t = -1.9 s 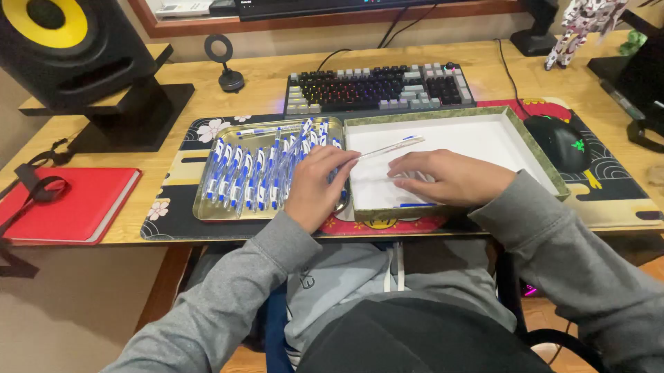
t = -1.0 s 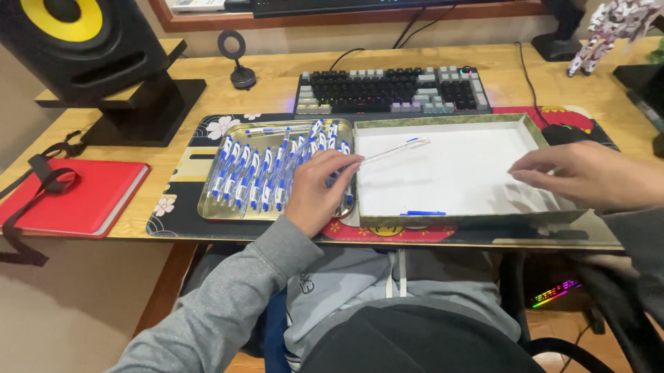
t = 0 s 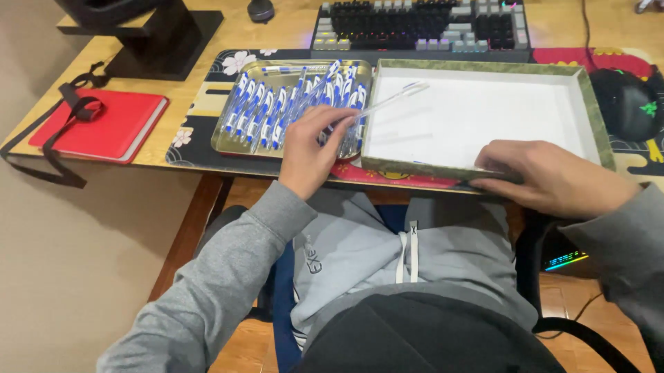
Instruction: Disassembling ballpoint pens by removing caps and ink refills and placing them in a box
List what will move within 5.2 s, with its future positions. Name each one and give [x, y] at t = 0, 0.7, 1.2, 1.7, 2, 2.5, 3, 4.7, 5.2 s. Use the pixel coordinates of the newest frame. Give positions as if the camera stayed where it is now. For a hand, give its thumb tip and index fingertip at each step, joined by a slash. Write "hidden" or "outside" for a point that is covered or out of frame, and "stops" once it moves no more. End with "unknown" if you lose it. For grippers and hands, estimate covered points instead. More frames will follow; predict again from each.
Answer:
green box with white lining: [479, 122] [477, 120] [477, 120] [481, 124] [479, 123] [474, 119] [459, 105] [466, 122] [466, 122]
clear ballpoint pen with white clip: [386, 103] [418, 112] [406, 158] [423, 169] [425, 168] [423, 168] [413, 159] [415, 166] [415, 166]
left hand: [351, 120]/[359, 113] [378, 122]/[383, 117] [395, 150]/[397, 151] [395, 182]/[384, 174] [396, 181]/[386, 173] [395, 176]/[391, 168] [387, 167]/[394, 154] [216, 123]/[227, 108] [277, 138]/[294, 122]
right hand: [480, 189]/[483, 182] [497, 151]/[491, 137] [450, 169]/[434, 163] [446, 187]/[444, 179] [444, 184]/[444, 178] [441, 188]/[444, 179] [430, 178]/[431, 169] outside [507, 219]/[517, 194]

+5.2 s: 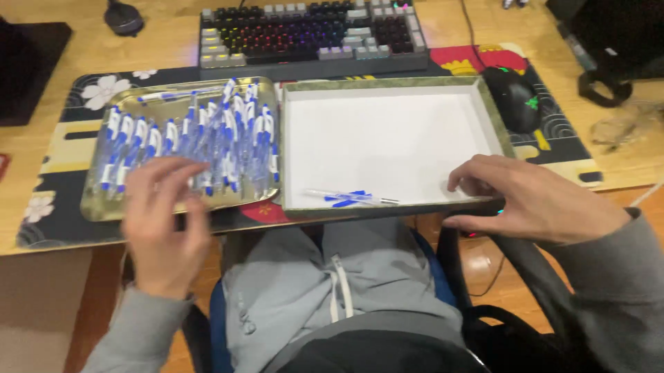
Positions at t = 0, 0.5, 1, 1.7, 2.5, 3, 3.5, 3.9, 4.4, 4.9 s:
green box with white lining: [392, 145] [412, 147] [414, 146] [410, 141] stops
clear ballpoint pen with white clip: [351, 197] [367, 201] [382, 206] [339, 114] [387, 169] [356, 175] [369, 173] [369, 171] [363, 168] [366, 164]
blue pen cap: [349, 201] hidden hidden [367, 107] [416, 175] [386, 183] [381, 197] [381, 197] [386, 175] [384, 155]
left hand: [186, 191]/[203, 167] [390, 217]/[362, 197] [384, 218]/[367, 214] [353, 122]/[360, 137] [394, 175]/[400, 173] [360, 186]/[369, 174] [373, 186]/[379, 177] [375, 183]/[367, 184] stops
right hand: [450, 227]/[455, 197] [449, 223]/[473, 210] [447, 223]/[478, 212] [450, 190]/[439, 186] [399, 165]/[387, 148] [370, 191]/[359, 173] [403, 202]/[400, 193] [395, 197]/[401, 199] [404, 185]/[409, 184] [400, 170]/[406, 165]

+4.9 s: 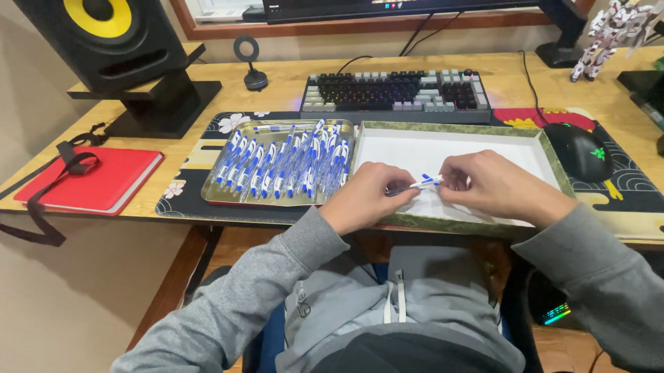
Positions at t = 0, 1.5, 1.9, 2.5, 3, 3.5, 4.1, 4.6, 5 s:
clear ballpoint pen with white clip: [413, 185] [417, 188] [418, 181] [418, 195] [417, 209] [420, 205] [399, 143] [405, 154] [407, 183]
blue pen cap: [430, 179] [396, 138] stops
thin blue ink refill: hidden hidden hidden [486, 134] [481, 143] [471, 143] hidden hidden hidden
left hand: [418, 192]/[411, 197] [413, 193]/[424, 184] [418, 195]/[411, 178] [420, 202]/[419, 204] [417, 213]/[421, 213] [409, 211]/[422, 204] [401, 154]/[403, 144] [405, 161]/[411, 145] [410, 187]/[417, 186]
right hand: [444, 194]/[450, 191] [422, 197]/[408, 182] [426, 187]/[425, 191] [523, 131]/[521, 132] [518, 145]/[515, 145] [507, 149]/[505, 147] [431, 214]/[425, 219] [407, 218]/[408, 218] [459, 218]/[445, 230]

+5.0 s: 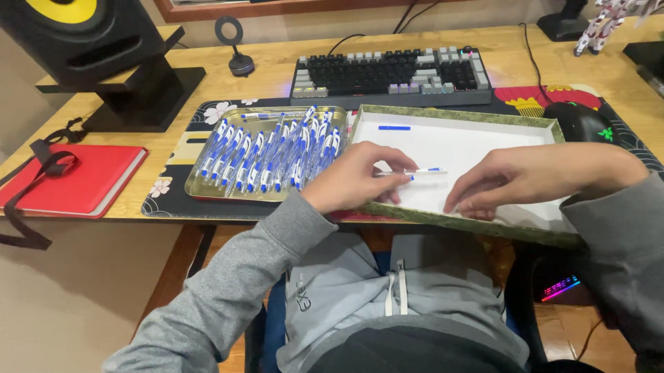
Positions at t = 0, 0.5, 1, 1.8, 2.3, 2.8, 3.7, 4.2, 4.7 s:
green box with white lining: [461, 172] [461, 174] [461, 174] [461, 174] [461, 174] [453, 165] [454, 153] stops
clear ballpoint pen with white clip: [405, 173] [411, 183] [427, 188] [540, 225] [536, 230] [539, 206] hidden hidden hidden
left hand: [409, 178]/[416, 176] [413, 188]/[425, 183] [418, 192]/[428, 186] [394, 159]/[400, 153] [390, 134]/[384, 143] [382, 127]/[374, 124] [328, 164]/[331, 155] [331, 167]/[338, 159] [329, 170]/[336, 160]
right hand: [461, 210]/[446, 222] [454, 173]/[443, 153] [450, 201]/[441, 193] [518, 220]/[503, 213] [523, 254]/[505, 237] [528, 226]/[511, 207] [463, 206]/[456, 193] [454, 209]/[452, 198] [450, 205]/[451, 194]

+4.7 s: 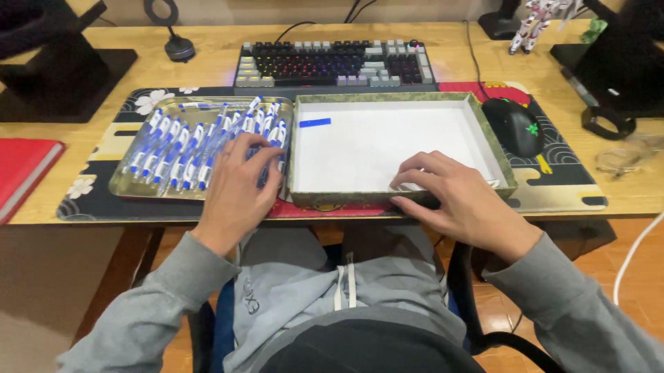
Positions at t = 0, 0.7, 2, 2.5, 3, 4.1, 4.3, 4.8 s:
clear ballpoint pen with white clip: hidden hidden hidden hidden [242, 123] [336, 143] stops
left hand: [274, 165]/[282, 154] [274, 166]/[283, 155] [233, 127]/[242, 164] [264, 137]/[246, 144] [245, 140]/[242, 145] [327, 153]/[341, 138] [323, 149]/[340, 134] [322, 141]/[340, 137]
right hand: [394, 201]/[396, 190] [395, 202]/[395, 190] [417, 146]/[389, 158] [427, 142]/[404, 164] [424, 143]/[405, 169] [355, 145]/[358, 192] stops

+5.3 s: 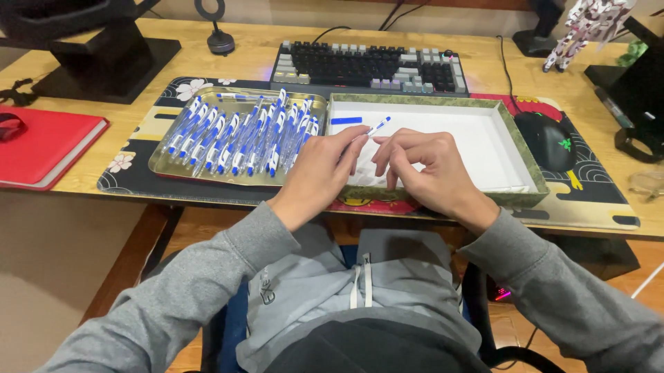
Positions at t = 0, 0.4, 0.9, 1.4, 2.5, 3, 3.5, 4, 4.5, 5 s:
clear ballpoint pen with white clip: [365, 136] [365, 137] [367, 141] [371, 148] [363, 126] [363, 131] [364, 133] [364, 138] [346, 137] [356, 149]
blue pen cap: hidden hidden hidden hidden [411, 122] hidden hidden hidden [343, 116] [343, 116]
left hand: [362, 140]/[374, 132] [367, 144]/[376, 131] [367, 149]/[378, 130] [370, 154]/[383, 141] [343, 133]/[364, 141] [347, 135]/[365, 142] [348, 136]/[363, 148] [350, 142]/[367, 144] [332, 143]/[343, 133] [343, 150]/[352, 137]
right hand: [389, 149]/[388, 190] [387, 152]/[391, 194] [379, 154]/[389, 195] [393, 121]/[399, 153] [425, 119]/[414, 123] [348, 138]/[352, 117] [339, 147]/[331, 136] [340, 154]/[327, 130] [389, 141]/[379, 129] [380, 163]/[374, 156]

